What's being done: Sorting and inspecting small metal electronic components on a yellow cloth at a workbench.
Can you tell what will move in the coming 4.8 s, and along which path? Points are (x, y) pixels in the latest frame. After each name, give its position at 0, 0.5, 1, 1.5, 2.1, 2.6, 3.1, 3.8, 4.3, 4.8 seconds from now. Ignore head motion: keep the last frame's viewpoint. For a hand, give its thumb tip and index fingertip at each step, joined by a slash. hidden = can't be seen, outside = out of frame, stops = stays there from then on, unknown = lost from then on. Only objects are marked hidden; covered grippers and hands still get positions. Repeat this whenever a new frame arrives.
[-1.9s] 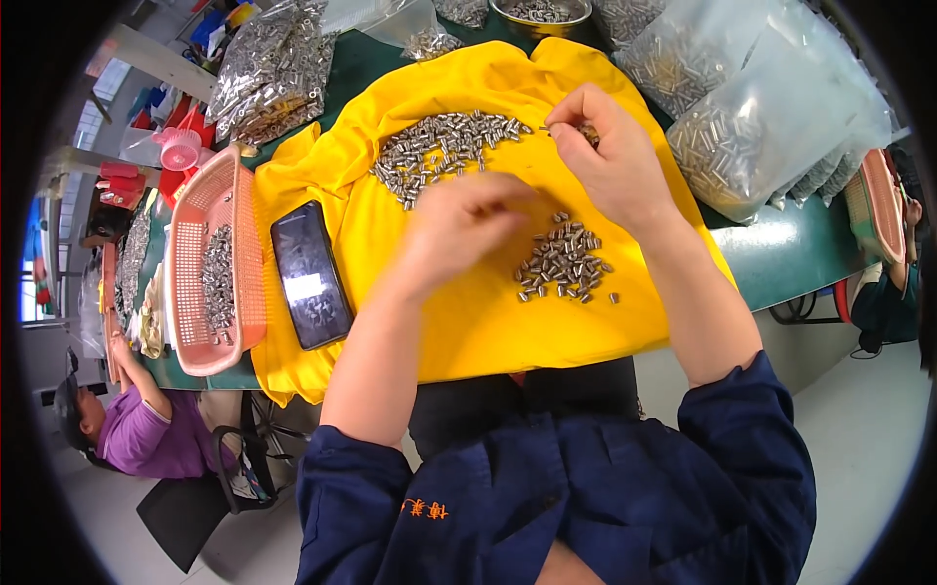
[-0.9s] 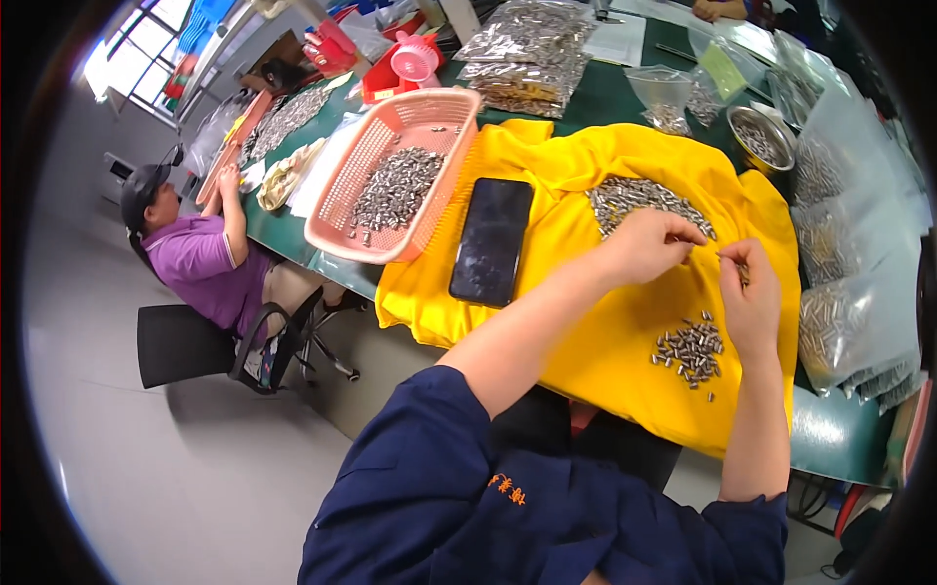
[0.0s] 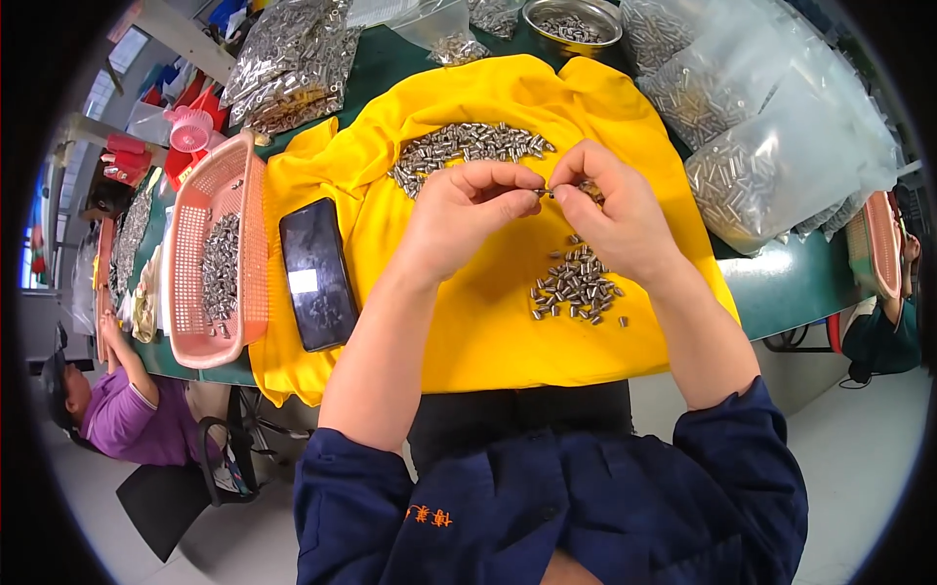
bunch of small brass pins: (583, 190) (560, 195) (579, 187) (583, 189) (577, 188) (612, 161) (597, 166) (581, 192) stops
left hand: (524, 196)/(533, 181) (532, 200)/(535, 188) (508, 179)/(510, 166) (514, 184)/(518, 174) (522, 189)/(524, 176) (502, 181)/(513, 166) (498, 177)/(504, 168) (522, 196)/(528, 179) (525, 202)/(527, 188) (517, 190)/(518, 179)
right hand: (561, 189)/(562, 185) (552, 196)/(557, 190) (562, 183)/(566, 178) (559, 188)/(561, 181) (558, 187)/(559, 183) (593, 155)/(596, 146) (579, 164)/(579, 157) (561, 191)/(558, 186) (548, 201)/(553, 194) (562, 184)/(563, 181)

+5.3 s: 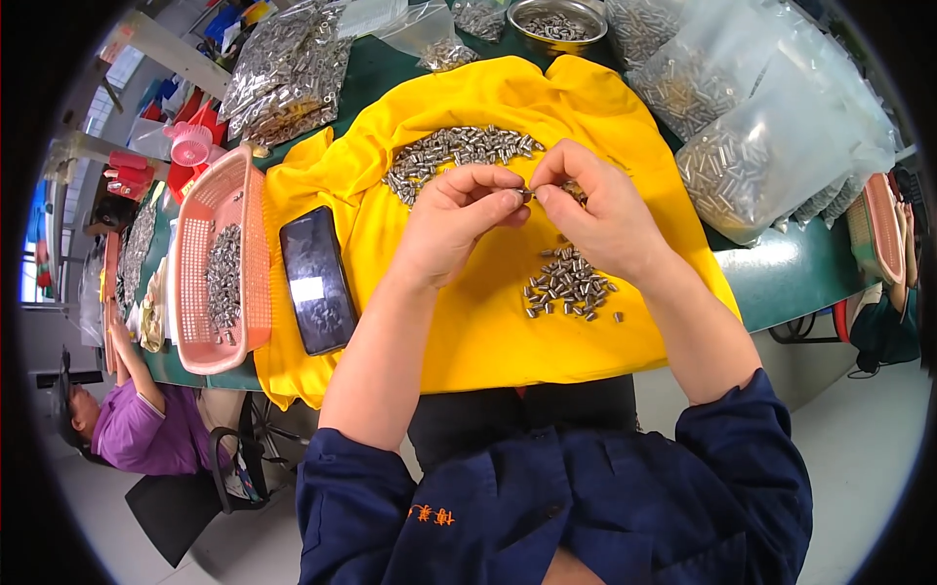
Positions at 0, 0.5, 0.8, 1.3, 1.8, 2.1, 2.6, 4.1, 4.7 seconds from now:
bunch of small brass pins: (568, 192) (565, 192) (566, 196) (594, 154) (576, 171) (579, 180) (581, 175) (562, 203) (567, 185)
left hand: (507, 197)/(513, 180) (514, 197)/(520, 185) (518, 196)/(526, 182) (503, 226)/(514, 207) (446, 214)/(446, 204) (447, 213)/(451, 205) (450, 212)/(454, 205) (512, 201)/(517, 194) (499, 198)/(512, 190)
right hand: (544, 193)/(545, 189) (548, 193)/(546, 187) (547, 193)/(546, 188) (573, 155)/(570, 153) (558, 169)/(556, 167) (557, 179)/(553, 177) (557, 173)/(552, 171) (542, 201)/(545, 196) (548, 181)/(550, 176)

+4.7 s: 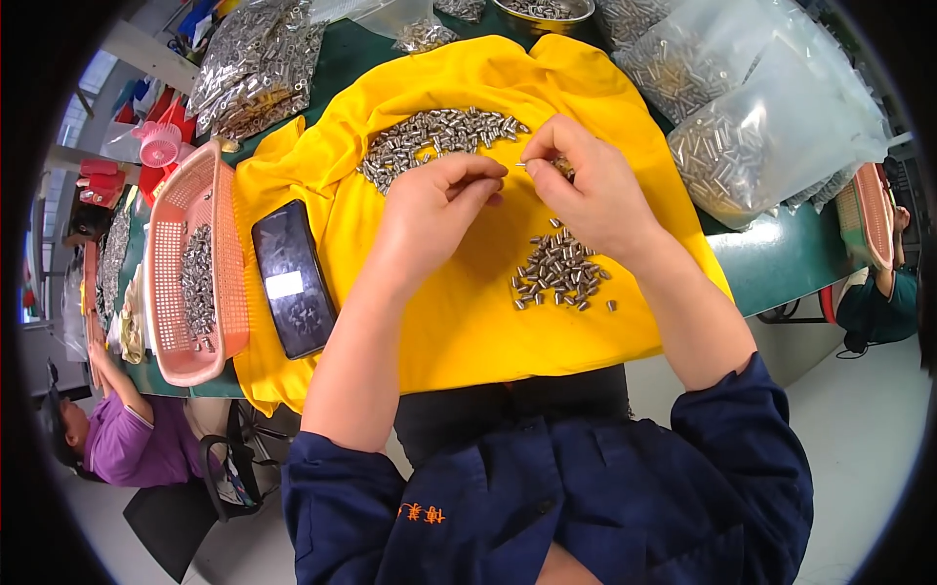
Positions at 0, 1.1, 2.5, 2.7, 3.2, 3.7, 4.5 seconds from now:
bunch of small brass pins: (558, 168) (560, 177) hidden (583, 152) (580, 151) (576, 154) (587, 147)
left hand: (483, 183)/(497, 174) (495, 184)/(506, 168) (472, 157)/(465, 125) (459, 185)/(454, 150) (442, 195)/(448, 185) (441, 192)/(444, 188) (489, 152)/(489, 135)

